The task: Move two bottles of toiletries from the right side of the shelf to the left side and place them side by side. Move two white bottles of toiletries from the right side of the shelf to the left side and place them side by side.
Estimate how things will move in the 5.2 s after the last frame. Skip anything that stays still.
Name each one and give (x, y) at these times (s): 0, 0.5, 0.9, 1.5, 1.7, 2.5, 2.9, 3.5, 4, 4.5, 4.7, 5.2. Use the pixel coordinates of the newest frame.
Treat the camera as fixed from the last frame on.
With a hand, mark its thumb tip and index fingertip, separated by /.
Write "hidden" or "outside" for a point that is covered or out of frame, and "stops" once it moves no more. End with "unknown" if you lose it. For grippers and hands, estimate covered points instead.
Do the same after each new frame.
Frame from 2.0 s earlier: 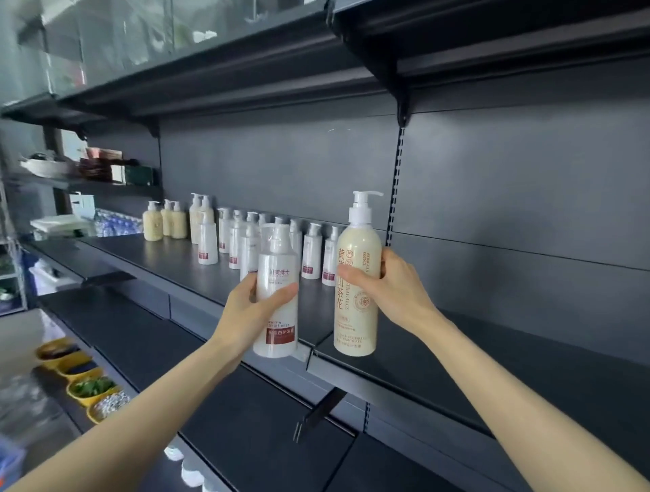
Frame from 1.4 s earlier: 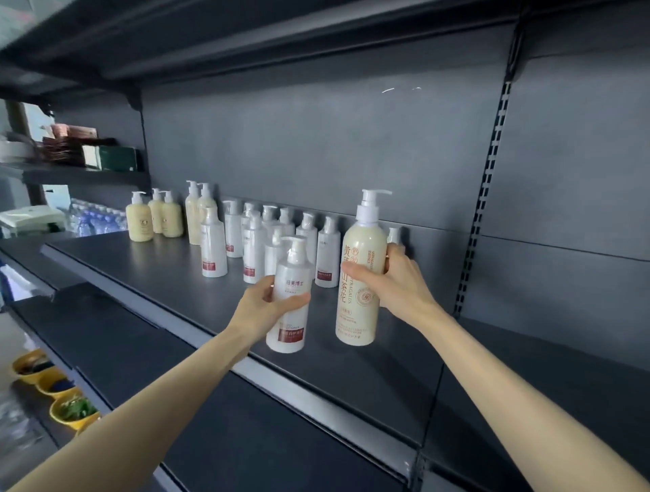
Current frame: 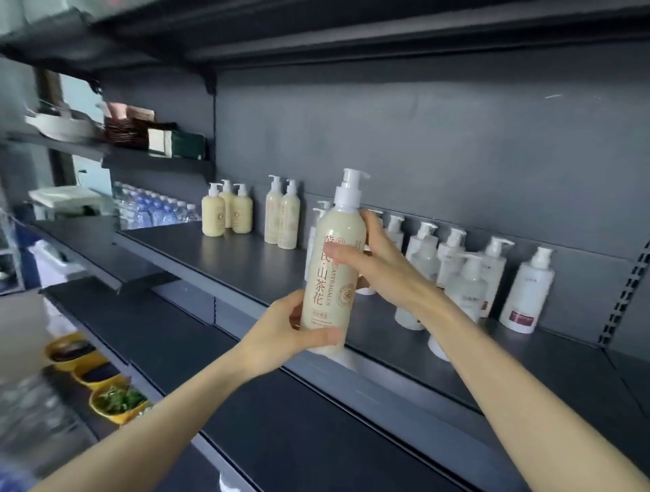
tall cream pump bottle: (334, 269) (222, 228) (252, 219) (263, 215) (258, 214) stops
left hand: (341, 334)/(337, 300) (222, 270)/(223, 243) (251, 252)/(254, 233) (256, 240)/(269, 229) (251, 240)/(264, 229) (245, 245)/(248, 243) (306, 284)/(332, 268) outside unknown
right hand: (327, 244)/(336, 218) (214, 212)/(227, 197) (243, 205)/(255, 194) (257, 203)/(268, 192) (247, 200)/(262, 190) (259, 222)/(274, 217) (343, 301)/(378, 290) outside unknown

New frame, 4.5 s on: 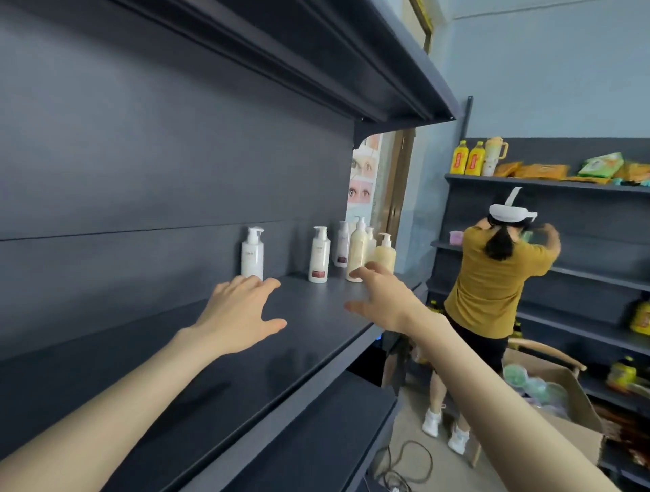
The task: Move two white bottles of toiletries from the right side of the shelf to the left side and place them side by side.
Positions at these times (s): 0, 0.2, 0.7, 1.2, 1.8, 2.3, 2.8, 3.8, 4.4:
white pump bottle with red label: (252, 256) (252, 256) (252, 256) (255, 261) (245, 262) outside hidden hidden hidden
white pump bottle with red label: (320, 256) (320, 256) (320, 256) (320, 255) (281, 249) (52, 371) hidden hidden hidden
left hand: (290, 312)/(282, 276) (291, 284)/(280, 258) (277, 264)/(253, 235) (267, 256)/(242, 249) (259, 255)/(238, 247) outside unknown
right hand: (343, 303)/(352, 278) (336, 281)/(340, 259) (321, 257)/(328, 236) (314, 248)/(326, 235) (279, 237)/(277, 227) (17, 365)/(40, 320) unknown

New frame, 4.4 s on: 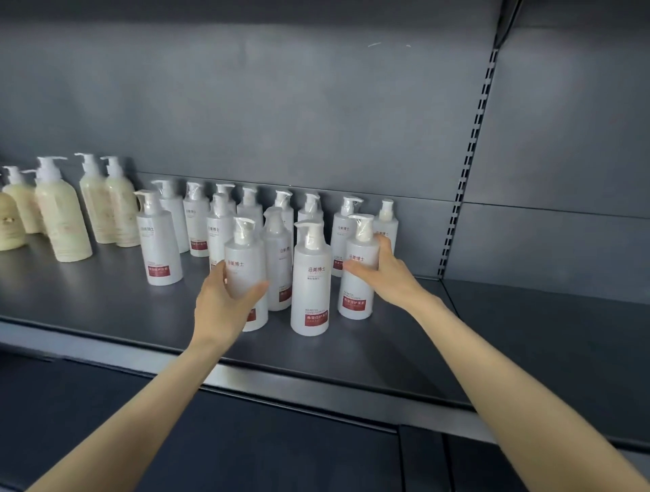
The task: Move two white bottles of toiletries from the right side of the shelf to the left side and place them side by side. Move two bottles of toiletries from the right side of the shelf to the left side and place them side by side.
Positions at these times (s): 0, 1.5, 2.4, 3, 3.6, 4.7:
left hand: (266, 281)/(242, 266) outside outside outside outside unknown
right hand: (345, 260)/(368, 233) outside outside outside outside outside

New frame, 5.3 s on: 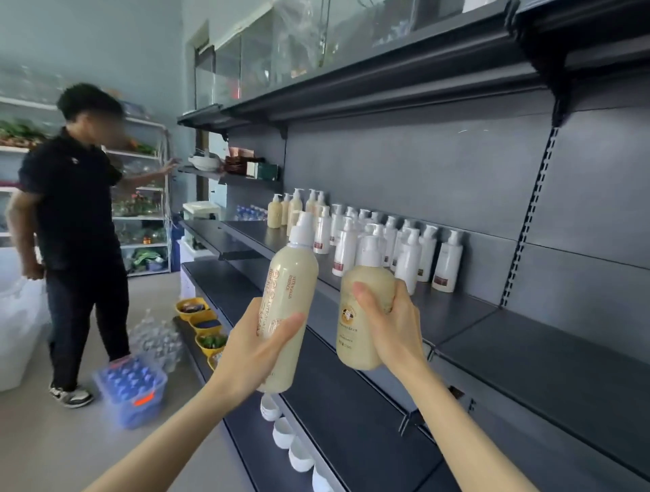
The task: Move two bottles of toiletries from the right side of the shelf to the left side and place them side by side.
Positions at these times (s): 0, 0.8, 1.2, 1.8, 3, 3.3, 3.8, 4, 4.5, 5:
tall cream pump bottle: (287, 307) (241, 217) (260, 208) (278, 214) stops
squat yellow pump bottle: (365, 307) (281, 223) (287, 216) (291, 214) (247, 206) (248, 205) (254, 208) stops
left hand: (300, 317)/(288, 306) (248, 218)/(244, 218) (262, 211)/(264, 208) (279, 218)/(282, 215) (239, 218)/(249, 213) (240, 216)/(249, 210) (245, 216)/(256, 214) (250, 219)/(259, 215) (251, 221)/(253, 220) (247, 209)/(259, 202)
right hand: (355, 284)/(368, 282) (272, 213)/(288, 213) (280, 207)/(296, 207) (285, 206)/(300, 207) (239, 196)/(253, 198) (243, 198)/(253, 197) (249, 204)/(258, 199) (253, 205)/(260, 201) (253, 206)/(263, 200) (257, 209)/(268, 206)

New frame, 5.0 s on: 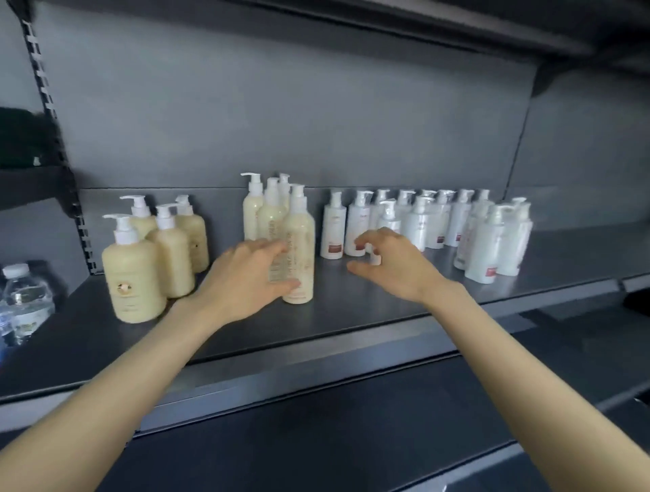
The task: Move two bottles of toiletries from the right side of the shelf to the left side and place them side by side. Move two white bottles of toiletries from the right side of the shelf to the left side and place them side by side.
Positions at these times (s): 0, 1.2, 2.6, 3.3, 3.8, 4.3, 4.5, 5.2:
left hand: (303, 277)/(291, 242) outside outside outside outside outside outside outside
right hand: (348, 261)/(353, 241) outside outside outside outside outside outside outside

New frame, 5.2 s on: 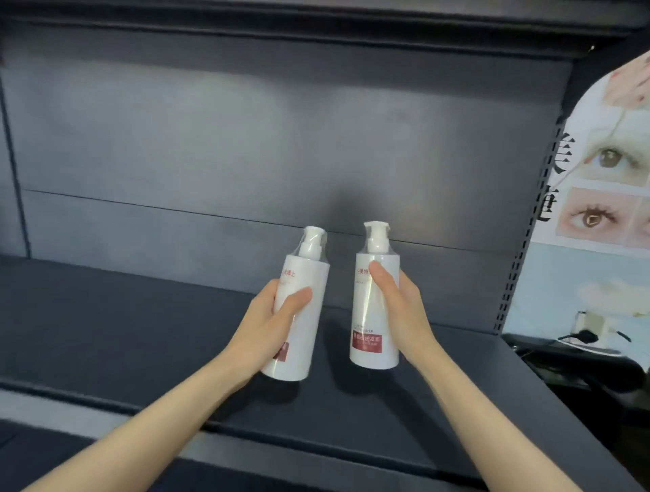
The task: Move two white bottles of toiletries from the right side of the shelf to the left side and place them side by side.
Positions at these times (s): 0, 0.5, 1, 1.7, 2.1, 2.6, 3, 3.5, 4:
white pump bottle with red label: (297, 307) outside outside outside outside outside outside outside outside
white pump bottle with red label: (375, 299) (1, 298) outside outside outside outside outside stops
left hand: (305, 286)/(305, 293) outside outside outside outside outside outside outside outside
right hand: (370, 265)/(365, 279) outside outside outside outside outside outside outside outside

